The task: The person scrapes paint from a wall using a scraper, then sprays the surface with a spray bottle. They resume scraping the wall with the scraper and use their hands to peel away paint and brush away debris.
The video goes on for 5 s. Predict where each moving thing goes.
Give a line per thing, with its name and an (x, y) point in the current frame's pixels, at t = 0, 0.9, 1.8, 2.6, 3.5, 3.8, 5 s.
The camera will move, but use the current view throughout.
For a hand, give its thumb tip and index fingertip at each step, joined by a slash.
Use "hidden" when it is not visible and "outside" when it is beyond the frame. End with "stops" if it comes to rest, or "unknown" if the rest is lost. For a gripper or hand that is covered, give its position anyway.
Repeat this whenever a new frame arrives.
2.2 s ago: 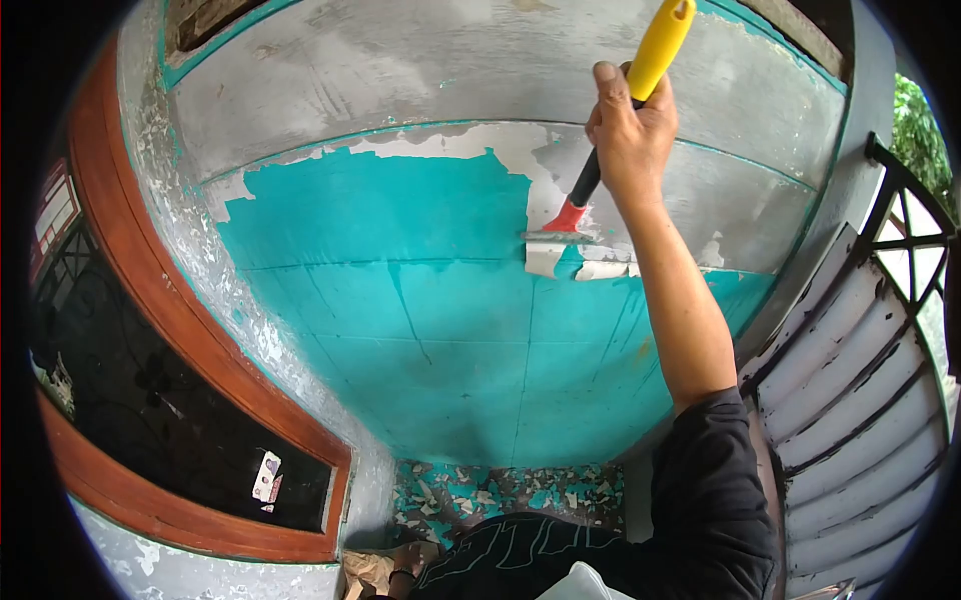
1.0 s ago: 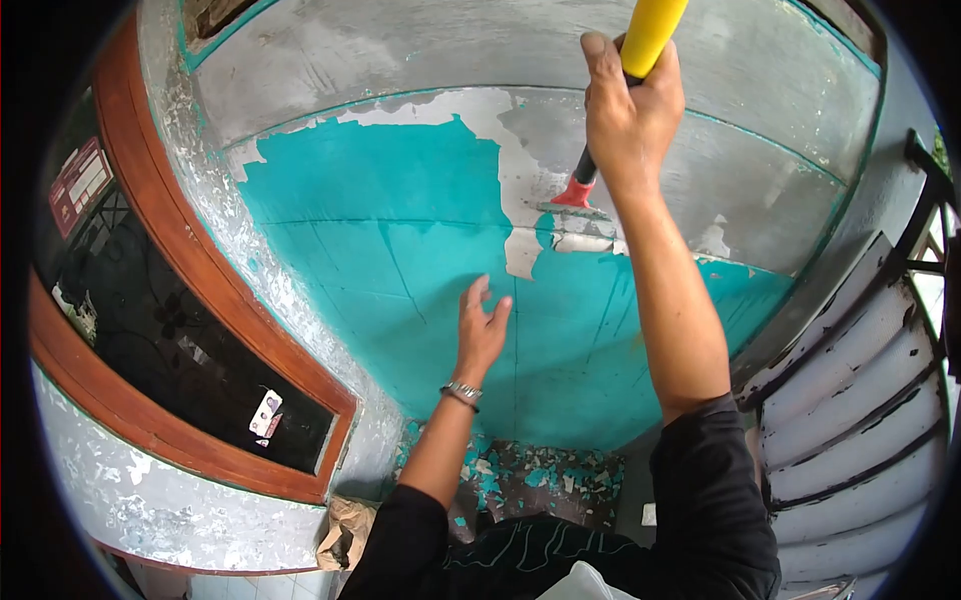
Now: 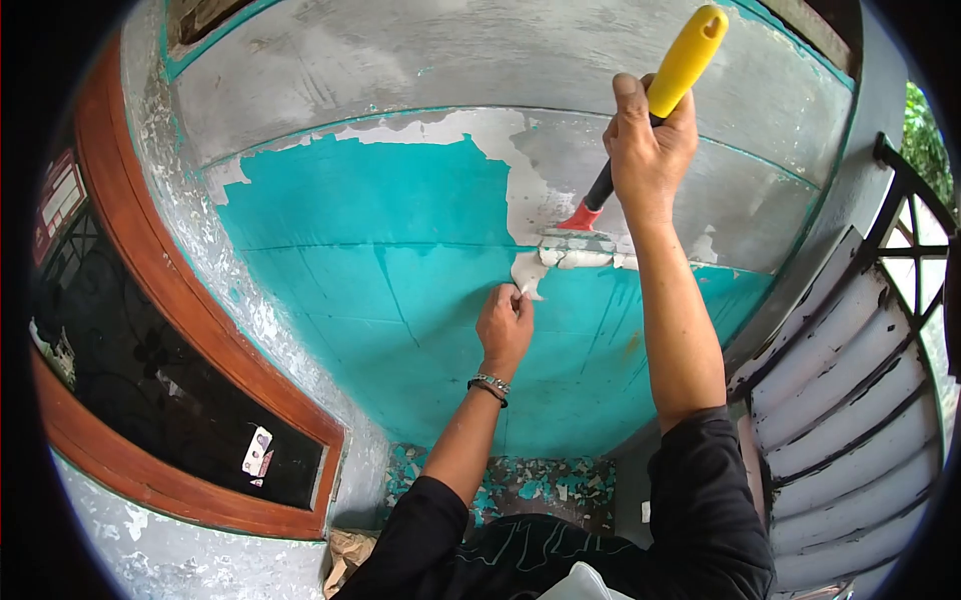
paint scraper with yellow handle: (638, 135) (643, 532) (546, 511) (438, 537) hidden hidden hidden
clear spray bottle with orange nozzle: hidden outside outside (708, 461) (544, 372) (514, 341) (260, 282)
left hand: (525, 292)/(515, 296) (607, 442)/(621, 417) (564, 502)/(552, 510) (446, 546)/(434, 536) unknown
right hand: (617, 77)/(630, 98) (627, 531)/(646, 523) outside (701, 425)/(719, 396) (536, 303)/(538, 311) (522, 254)/(525, 264) (237, 224)/(264, 216)

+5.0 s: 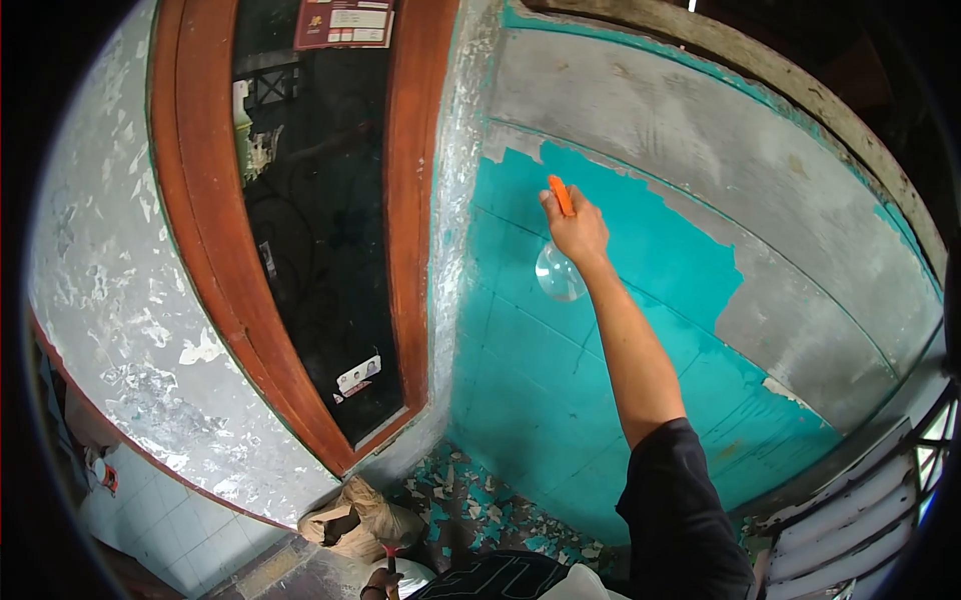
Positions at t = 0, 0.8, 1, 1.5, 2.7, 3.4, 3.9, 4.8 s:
clear spray bottle with orange nozzle: (560, 250) (584, 258) (617, 271) (704, 347) (735, 476) outside hidden hidden
right hand: (542, 192)/(556, 200) (571, 202)/(581, 212) (607, 214)/(618, 224) (719, 301)/(719, 307) (763, 448)/(762, 453) outside unknown

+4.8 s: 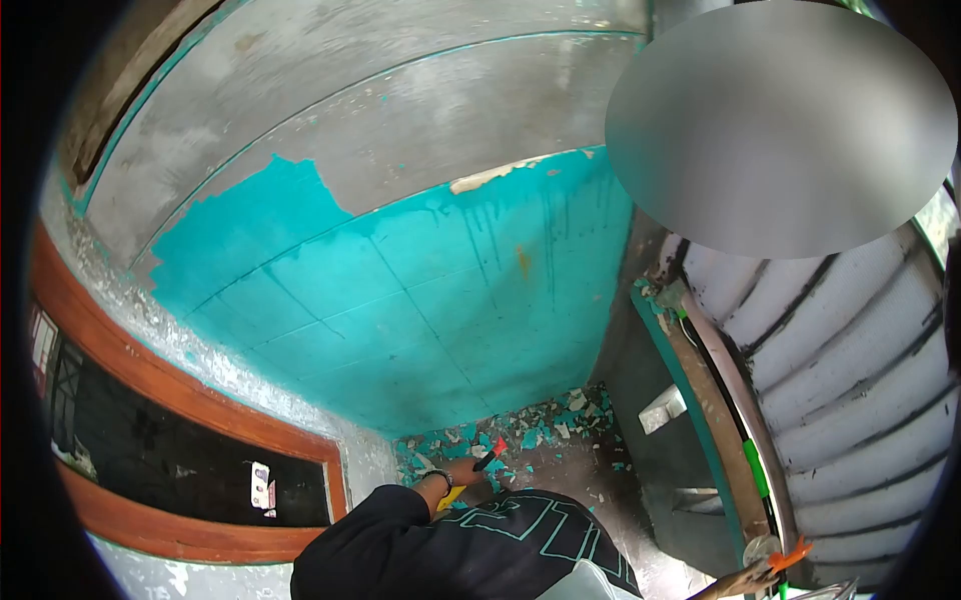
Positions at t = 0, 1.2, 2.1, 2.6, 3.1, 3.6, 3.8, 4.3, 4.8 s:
paint scraper with yellow handle: (470, 475) (448, 265) (411, 238) (336, 309) (447, 233) (382, 184) (341, 182) (215, 240) (421, 268)
left hand: (486, 475)/(474, 470) (461, 263)/(455, 252) (407, 225)/(411, 225) (307, 313)/(331, 296) (451, 270)/(443, 258) (393, 164)/(381, 168) (351, 163)/(344, 167) (220, 220)/(224, 222) (437, 262)/(418, 253)
right hand: (713, 582)/(725, 594) (517, 327)/(503, 298) (475, 274)/(462, 249) (377, 316)/(348, 291) (519, 272)/(500, 248) (450, 190)/(427, 173) (405, 181)/(377, 165) (252, 233)/(234, 224) (495, 305)/(473, 280)

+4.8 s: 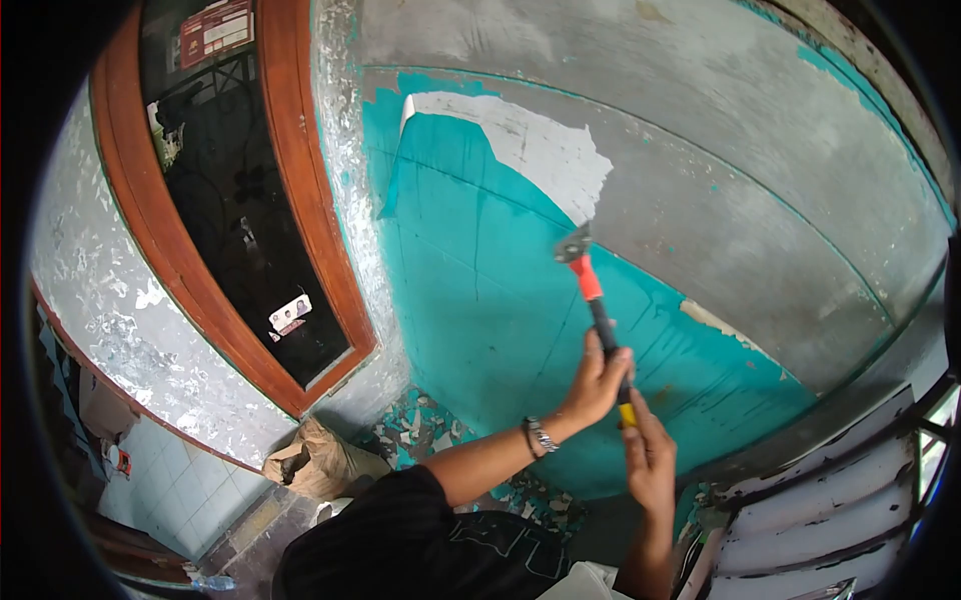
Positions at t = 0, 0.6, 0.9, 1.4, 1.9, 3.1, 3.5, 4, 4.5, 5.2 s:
paint scraper with yellow handle: (607, 339) (621, 309) (565, 263) (657, 320) (654, 320) (663, 183) (608, 203) (643, 170) (621, 151) (572, 127)
left hand: (622, 348)/(613, 323) (638, 312)/(626, 300) (580, 259)/(571, 251) (671, 315)/(664, 311) (666, 302)/(662, 311) (632, 161)/(677, 182) (568, 193)/(613, 197) (452, 445)/(453, 443) (338, 528)/(326, 519) (336, 496)/(331, 497)
right hand: (626, 425)/(631, 390) (655, 386)/(655, 354) (602, 331)/(599, 299) (705, 389)/(703, 359) (706, 375)/(702, 347) (736, 162)/(750, 163) (624, 195)/(631, 164) (655, 119)/(655, 142) (617, 103)/(624, 130) (578, 74)/(586, 102)

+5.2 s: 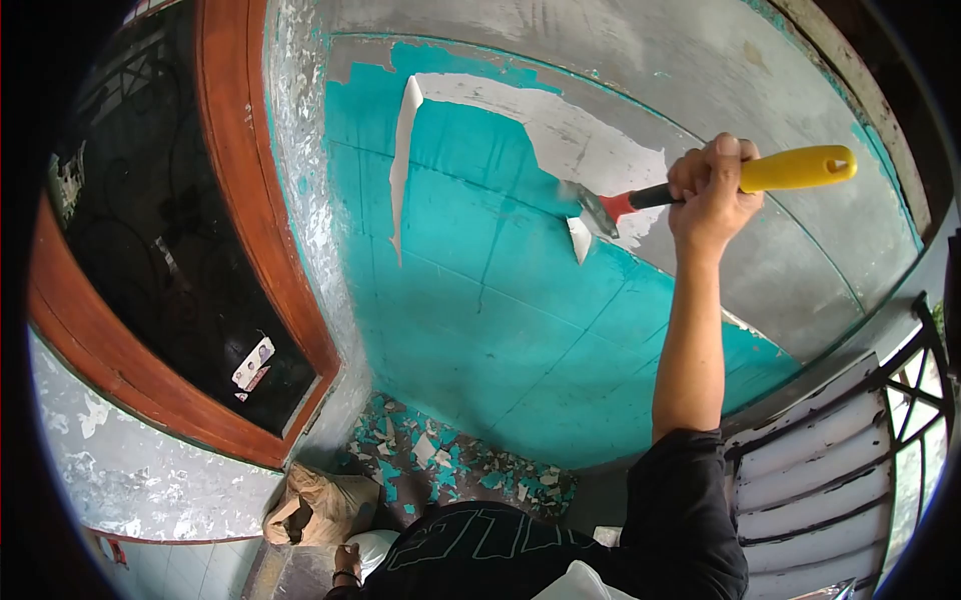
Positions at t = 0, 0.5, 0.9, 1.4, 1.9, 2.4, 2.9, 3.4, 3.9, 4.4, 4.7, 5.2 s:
paint scraper with yellow handle: (709, 183) (727, 198) (621, 333) (630, 503) (649, 356) (630, 305) (473, 228) (543, 448) (623, 294) (481, 175) (444, 347) (598, 348)
left hand: (355, 542)/(348, 543) (345, 506)/(340, 507) (399, 482)/(386, 468) (602, 479)/(614, 474) (643, 337)/(641, 338) (623, 280)/(614, 276) (467, 202)/(457, 202) (522, 424)/(529, 424) (618, 269)/(620, 273) (474, 161)/(472, 162) (443, 328)/(443, 329) (608, 327)/(597, 329)
right hand: (730, 132)/(725, 159) (740, 149)/(732, 178) (612, 313)/(616, 317) (676, 553)/(663, 517) (681, 426)/(683, 401) (681, 363)/(678, 339) (525, 286)/(531, 252) (585, 491)/(602, 456) (666, 363)/(662, 332) (538, 216)/(521, 204) (481, 379)/(473, 358) (633, 415)/(636, 386)

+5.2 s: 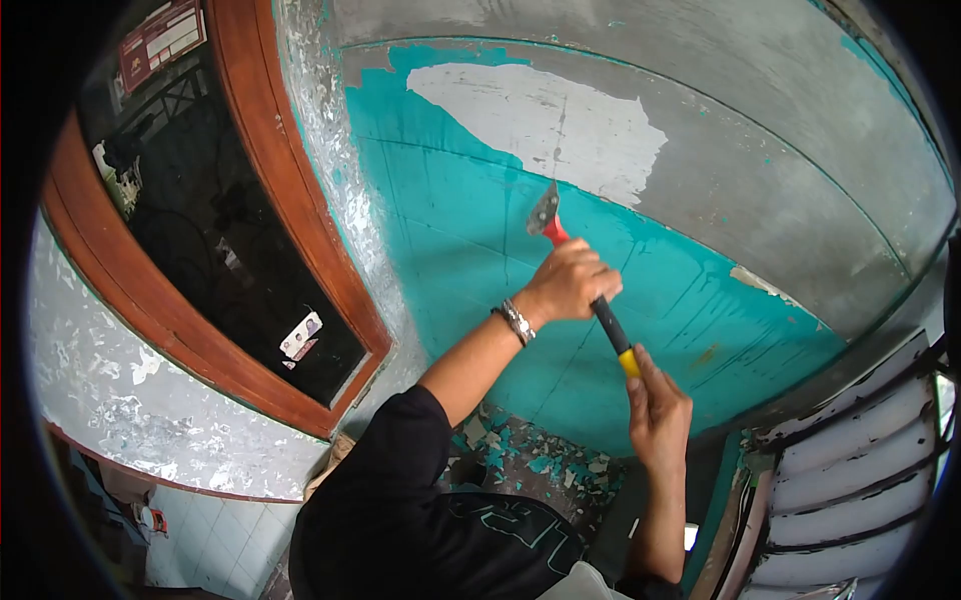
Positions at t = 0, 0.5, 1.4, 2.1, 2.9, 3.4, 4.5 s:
paint scraper with yellow handle: (599, 306) (595, 256) (408, 207) (498, 203) (441, 227) (506, 231) (532, 254)
left hand: (614, 287)/(601, 288) (608, 239)/(592, 242) (419, 193)/(412, 196) (535, 237)/(487, 200) (472, 234)/(439, 212) (538, 248)/(500, 214) (377, 170)/(357, 139)
right hand: (633, 378)/(638, 346) (643, 318)/(645, 288) (434, 230)/(437, 212) (538, 273)/(539, 246) (478, 284)/(476, 247) (541, 301)/(541, 266) (580, 335)/(584, 307)

